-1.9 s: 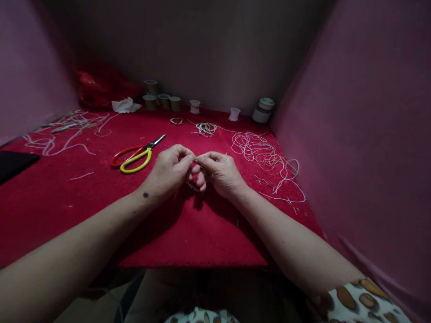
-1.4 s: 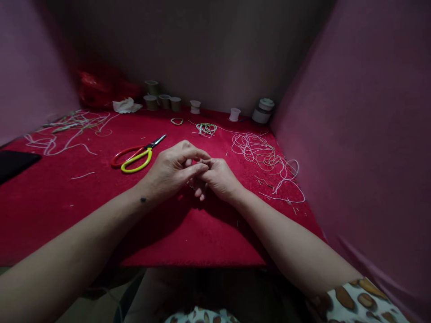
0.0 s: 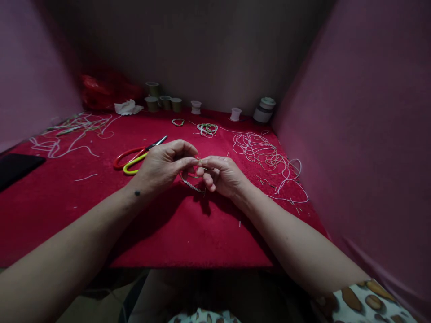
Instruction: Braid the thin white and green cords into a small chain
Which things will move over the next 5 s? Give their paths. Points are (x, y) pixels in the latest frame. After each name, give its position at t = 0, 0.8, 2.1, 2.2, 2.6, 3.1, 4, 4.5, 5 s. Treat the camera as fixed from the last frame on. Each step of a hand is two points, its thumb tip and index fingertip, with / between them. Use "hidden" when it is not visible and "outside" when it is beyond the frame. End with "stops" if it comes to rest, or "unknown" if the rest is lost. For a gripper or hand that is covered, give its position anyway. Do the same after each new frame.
small braided white and green cord chain: (191, 182) (192, 182) (196, 182) (196, 182) (198, 183) (197, 183) (197, 184) stops
left hand: (199, 161)/(198, 159) (197, 163)/(198, 164) (201, 167)/(202, 173) (201, 168)/(202, 173) (201, 171)/(200, 178) (201, 168)/(202, 173) (202, 171)/(201, 177) (204, 173)/(202, 178) (207, 174)/(204, 180)

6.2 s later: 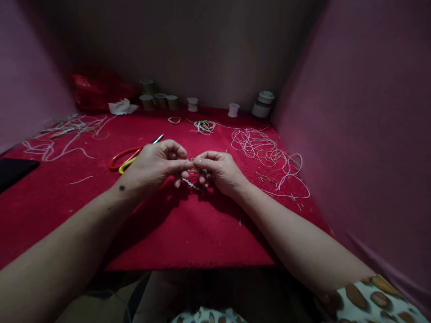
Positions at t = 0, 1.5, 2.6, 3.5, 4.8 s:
left hand: (195, 164)/(185, 157) (189, 157)/(188, 161) (193, 157)/(193, 160) (196, 162)/(190, 167) (194, 163)/(188, 156)
right hand: (192, 160)/(196, 164) (191, 166)/(196, 171) (190, 166)/(195, 173) (191, 166)/(196, 171) (192, 161)/(196, 165)

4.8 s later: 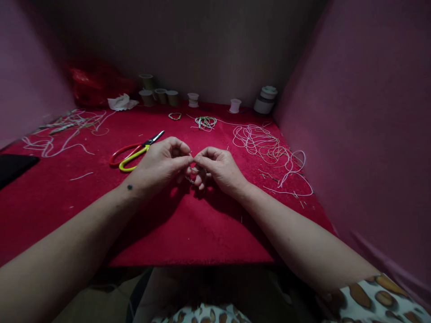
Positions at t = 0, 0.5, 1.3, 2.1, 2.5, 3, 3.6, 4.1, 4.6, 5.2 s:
left hand: (194, 159)/(189, 152) (194, 159)/(186, 151) (194, 161)/(188, 153) (195, 158)/(194, 161) (193, 159)/(192, 162) (192, 160)/(193, 163) (198, 162)/(197, 162) (196, 159)/(194, 166) (193, 153)/(192, 158) (198, 161)/(196, 168)
right hand: (193, 158)/(197, 162) (191, 160)/(193, 163) (192, 159)/(196, 165) (188, 172)/(193, 175) (195, 162)/(195, 165) (195, 163)/(195, 165) (197, 162)/(196, 165) (192, 163)/(195, 167) (197, 160)/(198, 162) (197, 158)/(198, 161)

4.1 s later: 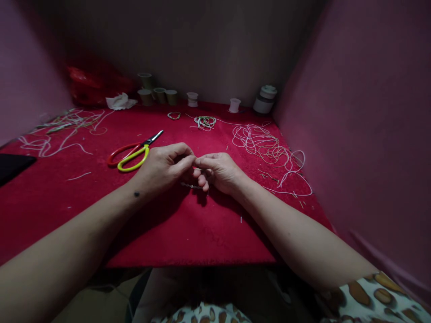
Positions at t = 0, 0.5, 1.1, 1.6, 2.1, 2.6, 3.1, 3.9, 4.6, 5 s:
left hand: (195, 159)/(193, 166) (192, 153)/(191, 158) (197, 161)/(195, 168) (194, 160)/(194, 167) (195, 160)/(195, 168) (190, 147)/(188, 153) (193, 150)/(192, 150) (197, 158)/(191, 153) (193, 151)/(187, 157) (193, 159)/(189, 166)
right hand: (191, 163)/(194, 167) (197, 160)/(197, 162) (197, 158)/(197, 161) (196, 155)/(198, 158) (194, 154)/(197, 158) (197, 151)/(200, 152) (193, 153)/(196, 156) (198, 149)/(202, 151) (193, 152)/(197, 155) (194, 155)/(196, 158)

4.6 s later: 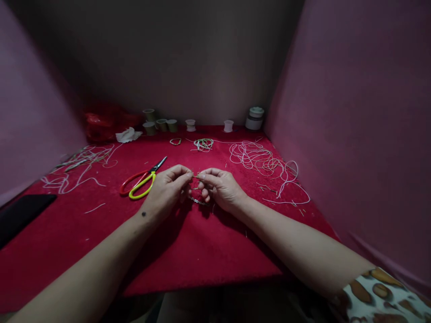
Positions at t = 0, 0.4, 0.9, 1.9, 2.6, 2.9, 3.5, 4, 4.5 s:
left hand: (196, 175)/(192, 180) (198, 182)/(195, 188) (197, 181)/(197, 185) (200, 181)/(200, 182) (197, 182)/(200, 184) (197, 182)/(200, 184) (195, 180)/(197, 182) (198, 181)/(201, 185) (201, 183)/(202, 187)
right hand: (197, 176)/(201, 177) (198, 178)/(200, 180) (197, 181)/(200, 182) (196, 182)/(201, 185) (196, 184)/(201, 187) (196, 186)/(200, 189) (196, 186)/(200, 189) (198, 191)/(197, 191) (200, 194)/(199, 195)

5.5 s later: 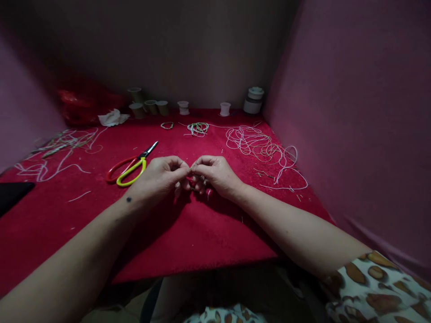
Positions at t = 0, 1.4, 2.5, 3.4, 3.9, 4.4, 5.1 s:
left hand: (195, 171)/(188, 177) (196, 168)/(193, 169) (188, 168)/(191, 171) (189, 169)/(193, 169) (191, 166)/(191, 169) (190, 165)/(189, 164) (187, 166)/(183, 158)
right hand: (191, 171)/(192, 172) (192, 181)/(193, 182) (195, 170)/(195, 173) (193, 168)/(196, 172) (191, 170)/(192, 172) (190, 169)/(192, 173) (194, 165)/(195, 168)

